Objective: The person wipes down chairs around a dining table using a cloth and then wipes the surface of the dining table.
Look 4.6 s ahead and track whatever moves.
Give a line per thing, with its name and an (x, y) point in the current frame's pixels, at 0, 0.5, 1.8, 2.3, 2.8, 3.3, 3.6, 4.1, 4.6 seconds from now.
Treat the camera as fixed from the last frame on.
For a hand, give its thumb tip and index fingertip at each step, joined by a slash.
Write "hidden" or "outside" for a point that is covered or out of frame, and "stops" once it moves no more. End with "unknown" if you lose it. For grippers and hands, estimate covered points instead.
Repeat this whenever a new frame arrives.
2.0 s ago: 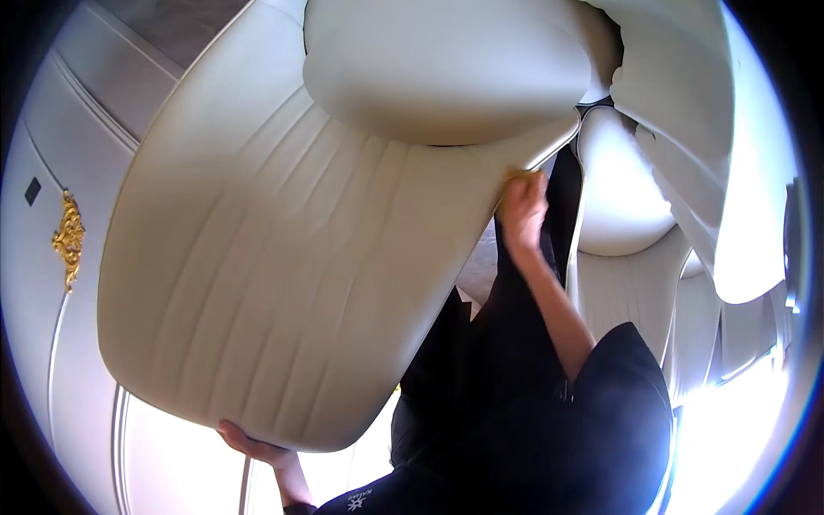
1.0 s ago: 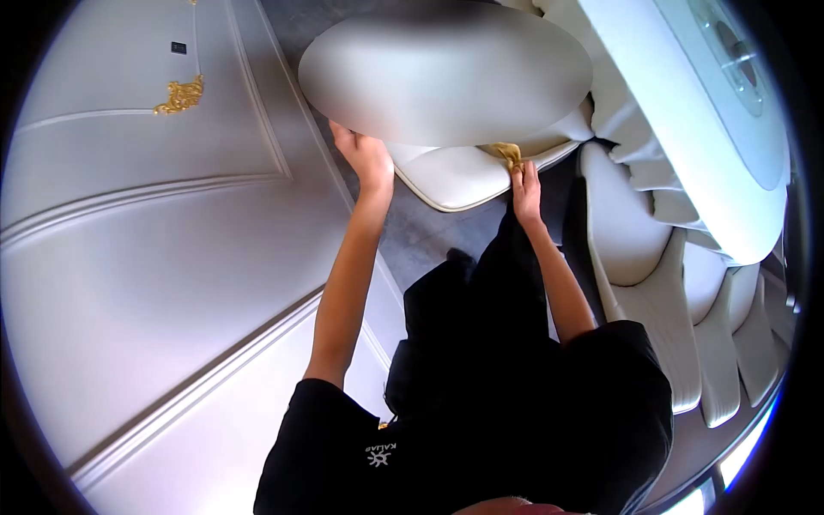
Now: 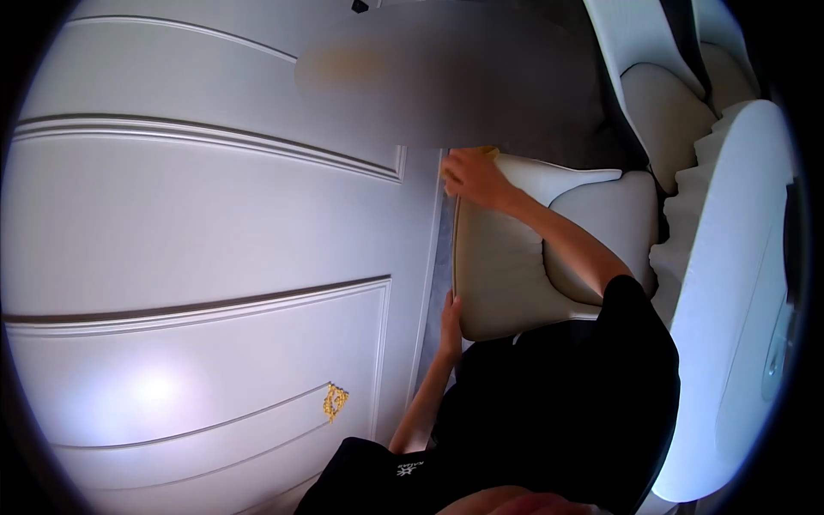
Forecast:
yellow-brown cleaning cloth: (484, 152) (576, 165) (598, 185) (511, 295) (534, 300) (550, 304) (555, 314) (563, 329) hidden
left hand: (452, 291)/(461, 280) (450, 294)/(451, 285) (459, 300)/(448, 288) (448, 300)/(451, 285) (460, 291)/(451, 263) (473, 193)/(475, 185) (461, 201)/(461, 188) (429, 135)/(442, 141) outside
right hand: (450, 180)/(450, 171) (564, 161)/(566, 162) (613, 184)/(617, 182) (498, 305)/(503, 288) (498, 193)/(503, 185) (531, 273)/(534, 275) (558, 187)/(555, 193) (549, 288)/(553, 292) (547, 217)/(551, 223)

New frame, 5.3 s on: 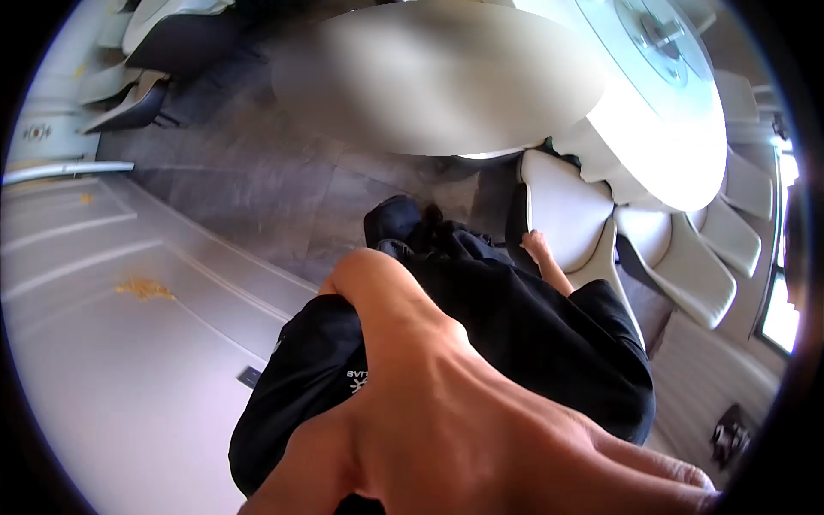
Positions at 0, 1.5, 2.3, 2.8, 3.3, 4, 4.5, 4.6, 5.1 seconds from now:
yellow-brown cleaning cloth: hidden (539, 48) (585, 44) (550, 27) (599, 126) (484, 229) (527, 237) (525, 183) hidden
right hand: (520, 239)/(523, 237) (549, 61)/(546, 57) (567, 32)/(579, 33) (551, 39)/(548, 30) (584, 105)/(596, 110) (496, 205)/(495, 211) (545, 230)/(538, 220) (539, 170)/(528, 164) (475, 60)/(480, 57)

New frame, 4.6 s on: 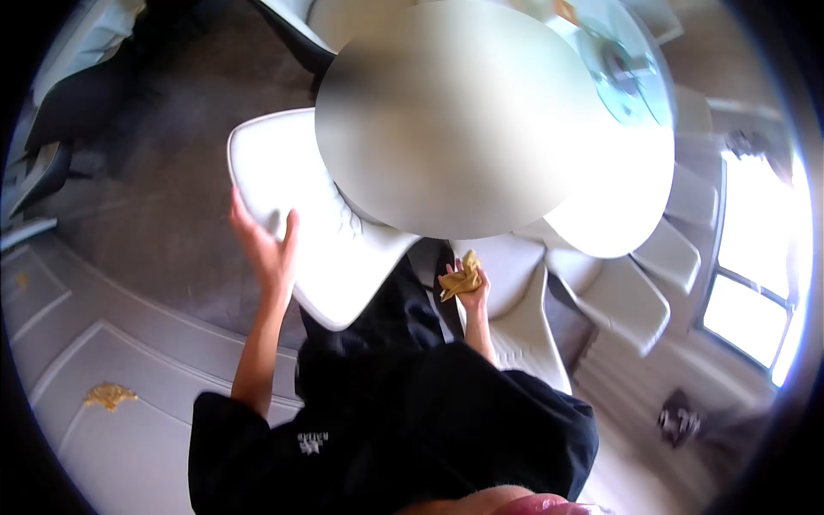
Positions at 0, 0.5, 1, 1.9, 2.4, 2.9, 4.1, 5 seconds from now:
right hand: (476, 266)/(465, 256) (408, 107)/(414, 103) (424, 160)/(423, 157) (431, 142)/(433, 140) (395, 181)/(389, 179) (446, 210)/(448, 208) (409, 235)/(402, 241) (411, 262)/(404, 262)

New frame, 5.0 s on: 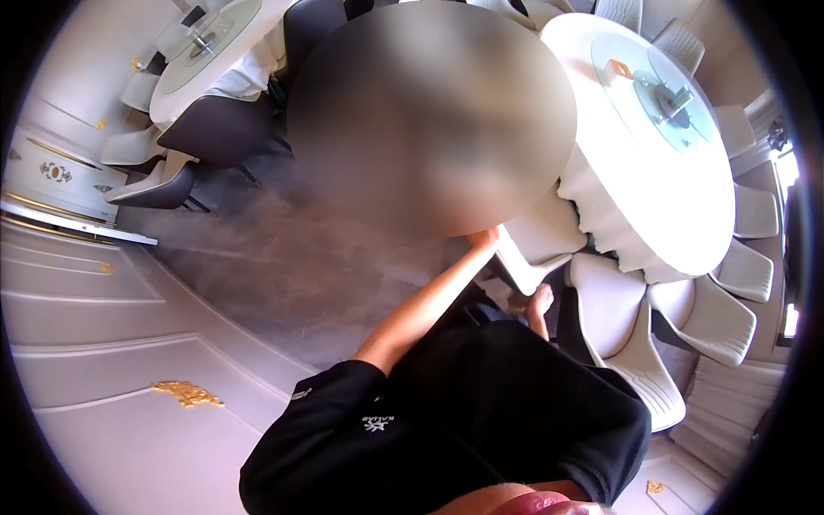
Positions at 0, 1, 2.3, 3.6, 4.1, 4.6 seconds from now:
yellow-brown cleaning cloth: hidden hidden hidden hidden (489, 227) (466, 154)
left hand: (486, 187)/(454, 175) (323, 130)/(332, 139) (372, 35)/(374, 48) unknown
right hand: (541, 282)/(533, 286) (470, 152)/(475, 158) (489, 168)/(496, 167) (495, 267)/(499, 271) (487, 223)/(488, 230) (471, 157)/(479, 167)

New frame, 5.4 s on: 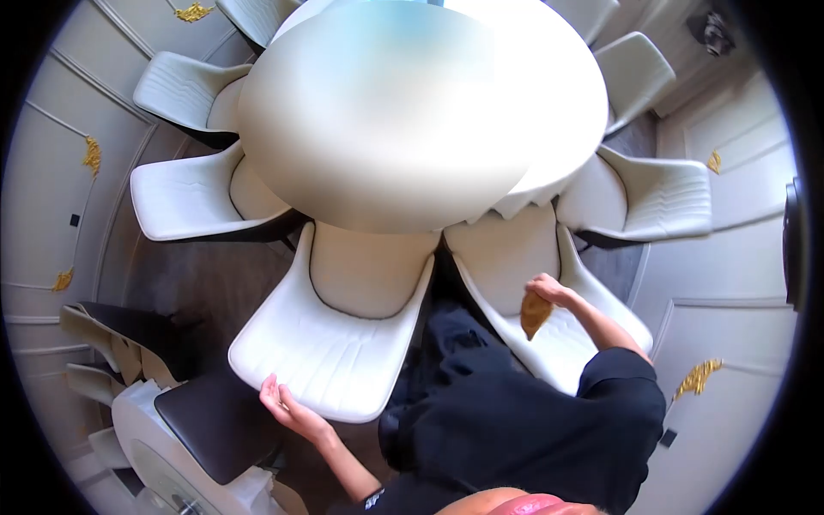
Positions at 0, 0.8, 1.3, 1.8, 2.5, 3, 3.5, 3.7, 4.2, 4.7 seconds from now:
yellow-brown cleaning cloth: (534, 310) (422, 197) (571, 97) (425, 149) (456, 150) (432, 156) (364, 144) (348, 145) (331, 123) (291, 45)
left hand: (280, 381)/(272, 372) (396, 265)/(387, 263) (417, 247)/(407, 246) (305, 371)/(279, 364) (287, 395)/(272, 394) (292, 406)/(282, 395) (133, 293)/(134, 288) (111, 243)/(107, 236) (131, 195)/(123, 183) (132, 204)/(124, 195)
right hand: (528, 281)/(532, 284) (434, 203)/(432, 202) (561, 97)/(562, 101) (434, 153)/(437, 152) (444, 158)/(456, 148) (419, 162)/(431, 151) (361, 148)/(367, 143) (345, 152)/(351, 144) (325, 122)/(329, 123) (285, 47)/(290, 45)

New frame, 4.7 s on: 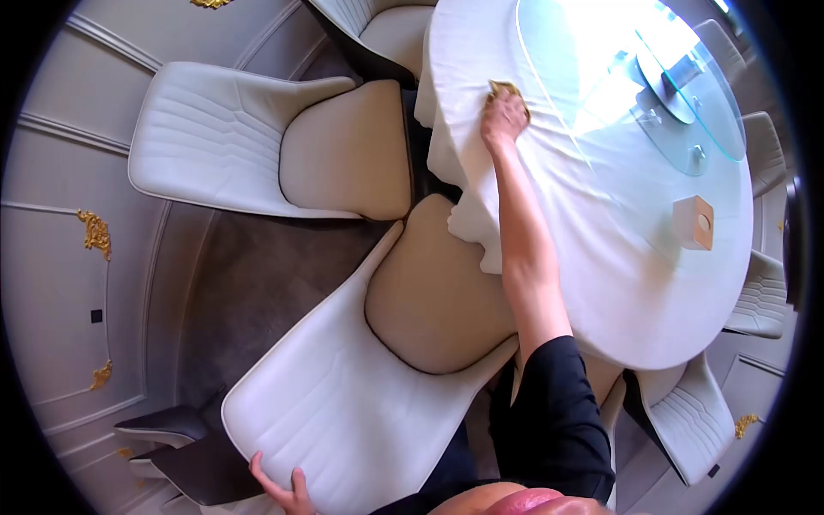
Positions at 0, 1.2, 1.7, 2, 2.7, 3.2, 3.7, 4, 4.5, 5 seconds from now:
yellow-brown cleaning cloth: (507, 98) (594, 242) (521, 148) (464, 110) outside outside (504, 206) (544, 137) (584, 56) (610, 131)
left hand: (296, 471)/(257, 452) (189, 394)/(190, 390) (138, 142)/(141, 143) (156, 107)/(160, 112) (163, 100)/(152, 105) (167, 102)/(157, 107) (173, 95)/(168, 103) stops
right hand: (496, 98)/(502, 94) (588, 241)/(595, 238) (507, 141)/(514, 148) (463, 117)/(465, 113) outside outside (496, 200)/(510, 204) (570, 126)/(580, 130) (568, 35)/(570, 35) (606, 100)/(614, 105)

